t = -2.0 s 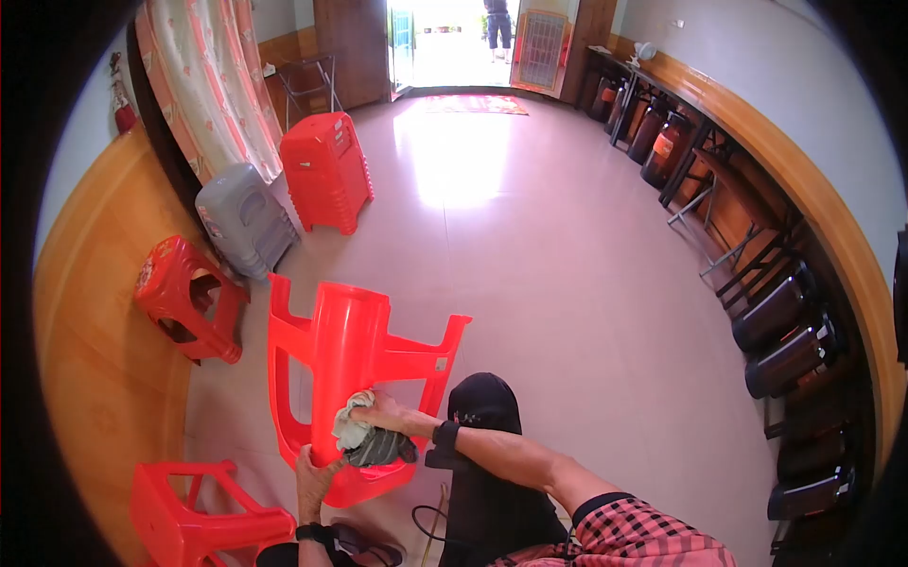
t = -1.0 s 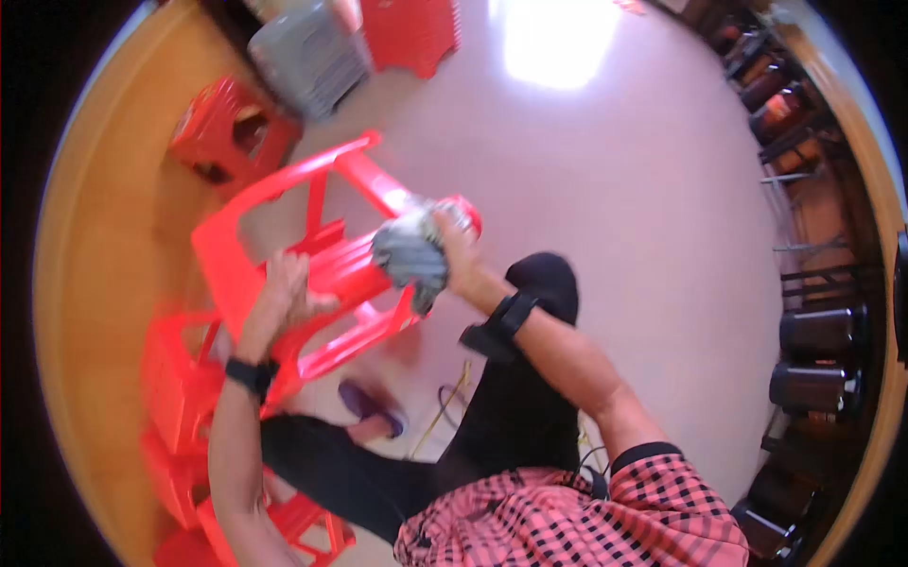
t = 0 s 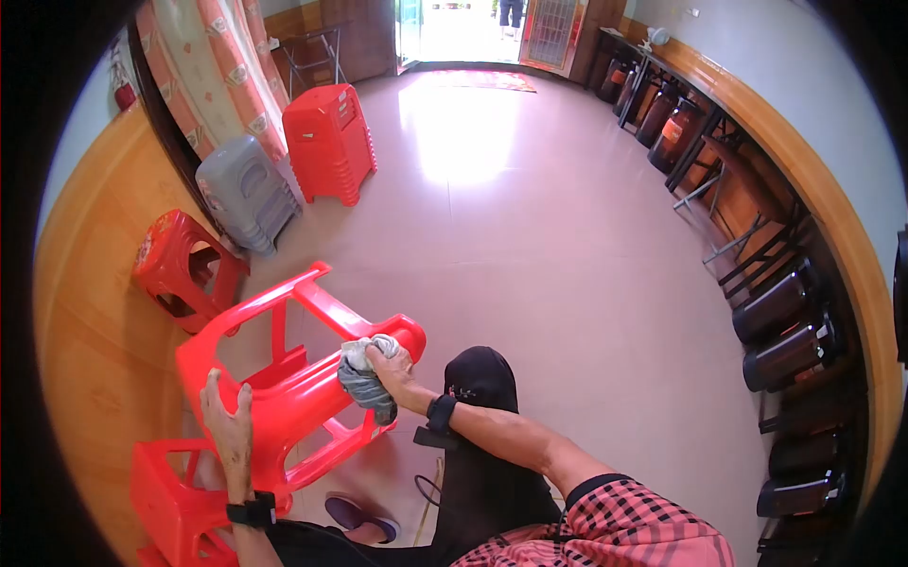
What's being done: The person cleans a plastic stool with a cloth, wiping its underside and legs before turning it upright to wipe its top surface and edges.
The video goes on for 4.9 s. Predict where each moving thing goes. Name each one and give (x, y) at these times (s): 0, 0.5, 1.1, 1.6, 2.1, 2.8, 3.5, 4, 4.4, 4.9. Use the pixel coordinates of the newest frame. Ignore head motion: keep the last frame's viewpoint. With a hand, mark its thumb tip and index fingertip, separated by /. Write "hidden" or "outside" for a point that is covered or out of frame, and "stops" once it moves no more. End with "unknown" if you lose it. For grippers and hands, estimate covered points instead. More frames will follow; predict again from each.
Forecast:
red plastic stool: (291, 380) (299, 359) (308, 343) (306, 350) (307, 356) (311, 379) (314, 385) (313, 394) (311, 385) (304, 393)
grey and white cloth: (367, 374) (385, 355) (393, 391) (392, 396) (393, 395) (407, 377) (344, 308) (338, 323) (299, 420) (331, 341)
left hand: (242, 385)/(214, 366) (309, 344)/(304, 324) (378, 332)/(372, 323) (277, 361)/(255, 338) (249, 391)/(250, 385) (294, 445)/(295, 439) (273, 433)/(277, 429) (278, 432)/(282, 424) (282, 437)/(285, 428) (292, 446)/(303, 432)
right hand: (365, 346)/(364, 344) (372, 337)/(381, 317) (382, 353)/(384, 356) (378, 362)/(381, 370) (379, 364)/(381, 370) (399, 339)/(406, 342) (335, 294)/(342, 270) (332, 324)/(336, 300) (306, 450)/(292, 429) (327, 332)/(319, 309)

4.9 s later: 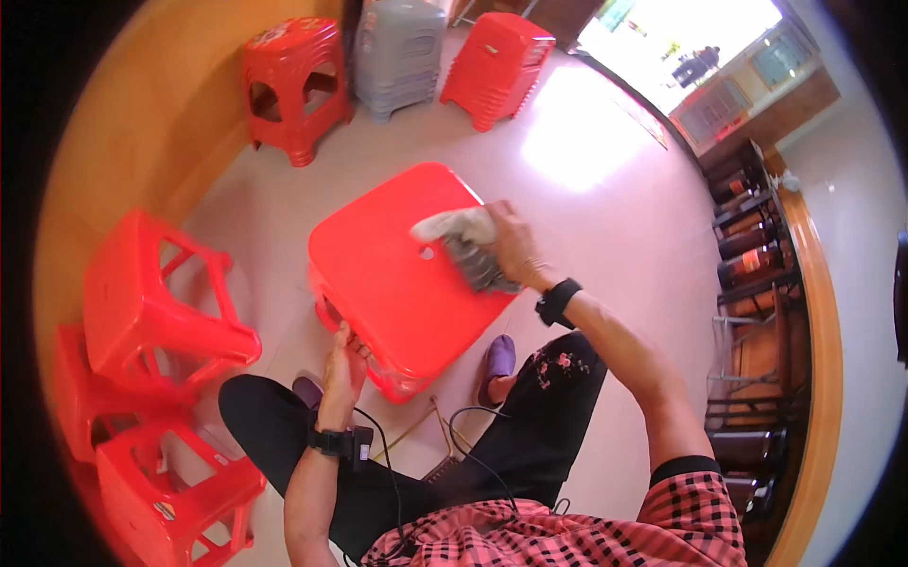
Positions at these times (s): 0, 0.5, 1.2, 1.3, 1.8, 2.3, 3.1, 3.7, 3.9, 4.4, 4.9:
red plastic stool: (411, 276) (381, 276) (415, 266) (420, 264) (423, 281) (427, 273) (419, 273) (406, 280) (394, 291) (394, 291) (388, 273)
grey and white cloth: (471, 245) (421, 191) (408, 335) (422, 339) (524, 259) (422, 396) (510, 302) (426, 407) (432, 412) (386, 391) (358, 355)
left hand: (340, 319)/(357, 311) (355, 323)/(371, 315) (346, 311)/(363, 304) (344, 309)/(363, 300) (340, 308)/(360, 298) (340, 309)/(357, 300) (334, 308)/(353, 298) (337, 314)/(354, 317) (348, 345)/(359, 348) (394, 398)/(384, 374) (363, 348)/(355, 331)
right hand: (473, 234)/(481, 209) (395, 157)/(416, 147) (394, 382)/(383, 370) (416, 386)/(405, 378) (520, 241)/(528, 232) (424, 374)/(426, 370) (526, 270)/(517, 271) (426, 378)/(423, 373) (433, 383)/(422, 372) (392, 361)/(381, 320) (414, 270)/(419, 264)

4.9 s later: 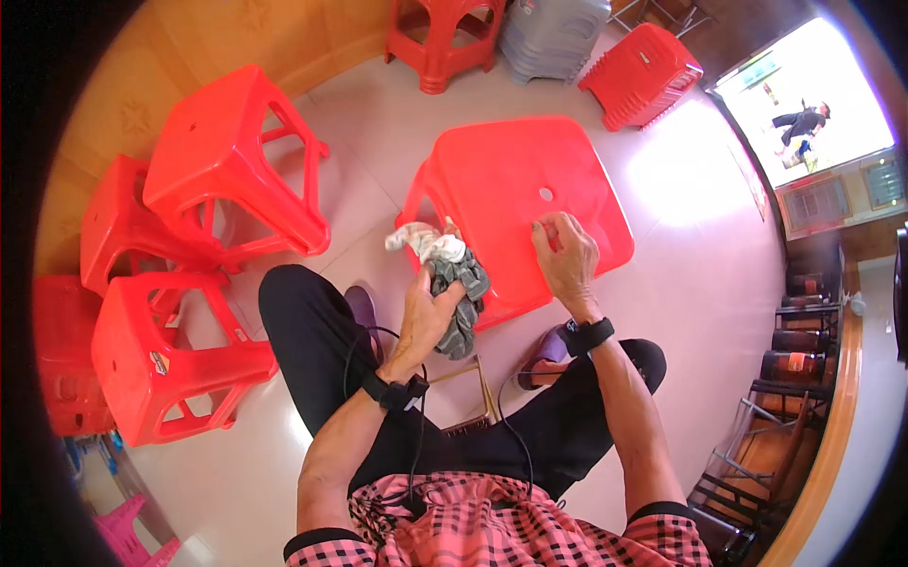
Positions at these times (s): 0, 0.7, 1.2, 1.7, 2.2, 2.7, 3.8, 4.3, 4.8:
red plastic stool: (522, 213) (498, 204) (526, 220) (524, 219) (515, 205) (511, 192) (540, 250) (550, 227) (585, 249)
grey and white cloth: (448, 281) (416, 168) (431, 231) (459, 312) (415, 202) (431, 137) (432, 207) (452, 174) (461, 237)
left hand: (458, 274)/(454, 257) (418, 147)/(422, 134) (435, 208)/(437, 192) (469, 305)/(463, 289) (419, 173)/(421, 166) (439, 118)/(444, 113) (448, 187)/(457, 187) (479, 155)/(483, 157) (480, 216)/(488, 208)
right hand: (537, 223)/(544, 219) (539, 224)/(544, 220) (541, 221)/(547, 221) (541, 222)/(546, 220) (542, 221)/(544, 220) (541, 214)/(545, 213) (582, 291)/(586, 287) (586, 267)/(590, 264) (618, 252)/(626, 247)

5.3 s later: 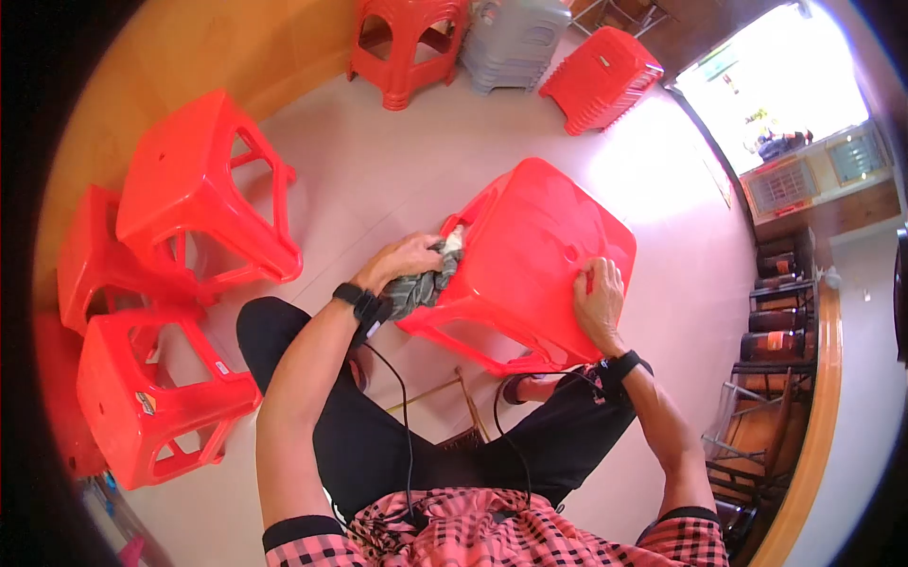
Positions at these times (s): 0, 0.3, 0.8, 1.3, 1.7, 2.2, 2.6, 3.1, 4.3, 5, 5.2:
red plastic stool: (525, 266) (522, 255) (531, 248) (530, 262) (547, 269) (571, 273) (574, 279) (574, 279) (561, 265) (564, 271) (570, 268)
grey and white cloth: (424, 279) (460, 223) (497, 180) (450, 246) (413, 293) (433, 277) (567, 247) (557, 253) (592, 211) (563, 273) (512, 215)
left hand: (442, 258)/(447, 251) (473, 199)/(479, 199) (506, 165)/(513, 152) (458, 239)/(467, 218) (426, 279)/(434, 263) (443, 264)/(451, 250) (584, 209)/(575, 202) (498, 220)/(483, 201) (486, 225)/(473, 225) (472, 216)/(472, 221) (464, 219)/(475, 225)
right hand: (582, 272)/(588, 266) (584, 273)/(588, 267) (586, 271)/(588, 265) (581, 267)/(589, 263) (581, 265)/(590, 262) (584, 267)/(593, 264) (582, 268)/(592, 264) (603, 261)/(616, 251) (586, 201)/(599, 179) (534, 303)/(551, 265) (481, 248)/(495, 210)

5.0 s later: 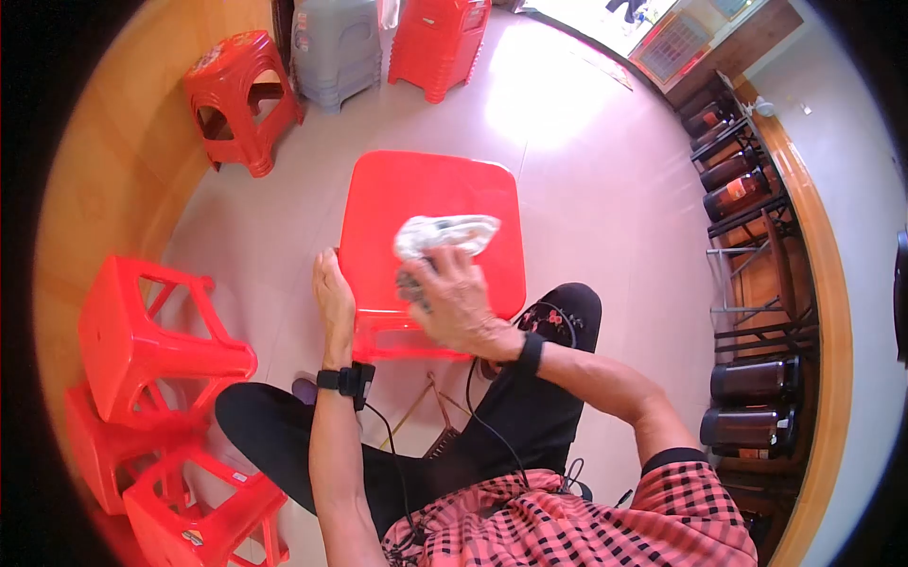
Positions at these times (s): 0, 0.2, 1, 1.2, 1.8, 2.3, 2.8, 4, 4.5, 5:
grey and white cloth: (437, 249) (359, 226) (493, 176) (516, 212) (456, 277) (364, 277) (513, 254) (504, 207) (505, 262) (513, 311)
left hand: (329, 246)/(339, 248) (323, 254)/(343, 250) (346, 247)/(344, 251) (341, 246)/(343, 250) (322, 253)/(342, 250) (300, 252)/(328, 245) (343, 247)/(344, 249) (340, 252)/(331, 249) (333, 248)/(335, 249) (340, 233)/(340, 235)
right hand: (418, 295)/(411, 252) (344, 272)/(334, 234) (479, 175)/(488, 146) (505, 220)/(515, 187) (425, 327)/(427, 290) (370, 341)/(362, 322) (512, 260)/(522, 236) (499, 196)/(522, 192) (500, 257)/(526, 241) (502, 300)/(520, 284)

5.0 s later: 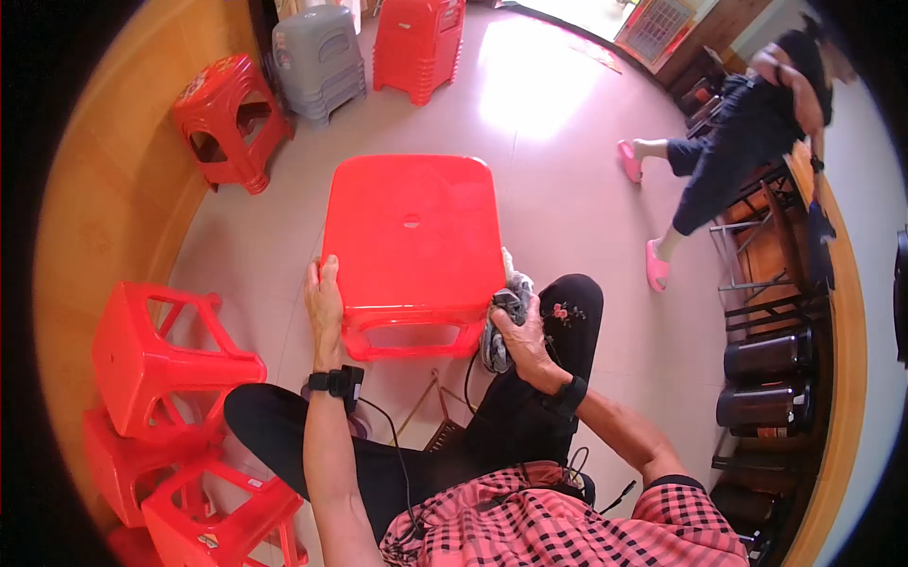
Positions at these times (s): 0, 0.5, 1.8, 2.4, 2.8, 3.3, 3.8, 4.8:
grey and white cloth: (506, 312) (441, 361) (452, 350) (369, 364) (371, 284) (382, 246) (363, 172) (320, 320)
left hand: (329, 253)/(331, 255) (327, 259)/(329, 262) (328, 259)/(325, 261) (332, 260)/(331, 265) (325, 268)/(325, 264) (395, 274)/(388, 222) (371, 171)/(360, 144) (318, 314)/(318, 305)
right hand: (492, 304)/(512, 285) (423, 350)/(440, 329) (448, 340)/(448, 319) (357, 351)/(357, 326) (382, 280)/(387, 237) (443, 241)/(431, 236) (434, 255)/(429, 241) (435, 251)/(424, 242)

